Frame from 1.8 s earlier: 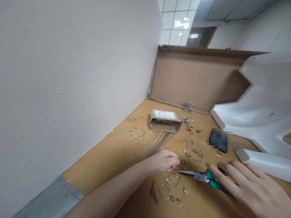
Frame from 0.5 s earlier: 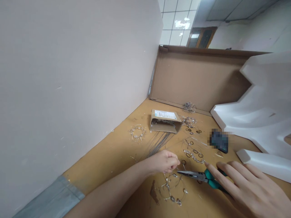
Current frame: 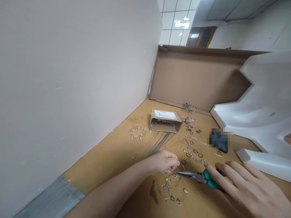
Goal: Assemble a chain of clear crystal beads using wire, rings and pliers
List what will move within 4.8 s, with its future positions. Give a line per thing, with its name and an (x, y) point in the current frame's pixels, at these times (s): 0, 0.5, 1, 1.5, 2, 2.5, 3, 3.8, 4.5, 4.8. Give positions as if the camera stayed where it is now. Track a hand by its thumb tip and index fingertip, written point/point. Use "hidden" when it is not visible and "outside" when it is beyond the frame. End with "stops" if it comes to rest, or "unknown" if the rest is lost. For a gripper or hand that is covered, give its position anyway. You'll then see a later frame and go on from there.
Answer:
green-handled needle-nose pliers: (207, 179) (207, 178) (214, 180) (220, 182) (225, 189) (230, 187) stops
left hand: (179, 164)/(174, 168) (179, 165)/(174, 168) (179, 165)/(173, 169) (182, 163)/(173, 167) (184, 165)/(181, 172) (177, 166)/(173, 168) (181, 172)/(176, 175) (180, 169)/(178, 174) (187, 170)/(185, 172) (185, 170)/(183, 172)

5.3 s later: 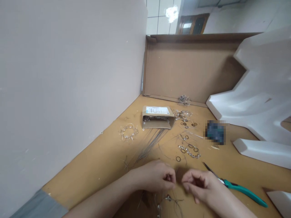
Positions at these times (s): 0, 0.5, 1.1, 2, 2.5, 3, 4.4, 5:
wire loop with clear crystal beads: (166, 201) (167, 202) (170, 189) (170, 187) (168, 191) (169, 189) (168, 184) (170, 196)
left hand: (174, 190)/(174, 189) (174, 193)/(172, 193) (175, 169)/(175, 173) (174, 167)/(175, 170) (176, 170)/(176, 175) (175, 169)/(177, 173) (177, 165)/(176, 171) (182, 171)/(181, 180)

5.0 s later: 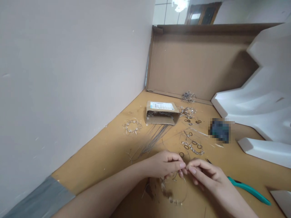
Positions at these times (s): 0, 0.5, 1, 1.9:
wire loop with clear crystal beads: (174, 188) (172, 172) (176, 168) (177, 174)
left hand: (186, 166)/(185, 174) (179, 150)/(178, 155) (178, 146)/(176, 152) (180, 157)/(182, 162)
right hand: (189, 167)/(186, 175) (183, 168)/(179, 169) (185, 164)/(180, 166) (184, 165)/(181, 171)

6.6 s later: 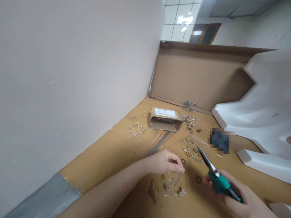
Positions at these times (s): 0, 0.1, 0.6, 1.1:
green-handled needle-nose pliers: (219, 180) (208, 172) (208, 167) (204, 169)
wire loop with clear crystal beads: (176, 185) (176, 186) (178, 173) (179, 185)
left hand: (184, 171)/(183, 172) (185, 173)/(184, 174) (186, 161)/(182, 163) (186, 171)/(186, 173)
right hand: (212, 187)/(204, 178) (202, 182)/(196, 174) (196, 167)/(195, 168) (194, 170)/(191, 169)

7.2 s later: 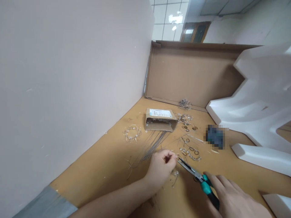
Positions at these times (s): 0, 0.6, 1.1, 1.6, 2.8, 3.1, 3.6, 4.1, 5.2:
wire loop with clear crystal beads: (172, 173) (178, 170) (178, 173) (176, 171) (179, 170) (181, 166) (178, 169) (179, 165) (178, 164)
left hand: (174, 156)/(175, 161) (176, 152)/(180, 164) (178, 156)/(180, 166) (178, 163)/(182, 167) (178, 156)/(177, 159) (178, 156)/(181, 157) (171, 156)/(174, 158) (176, 160)/(175, 155) (177, 162)/(174, 156)

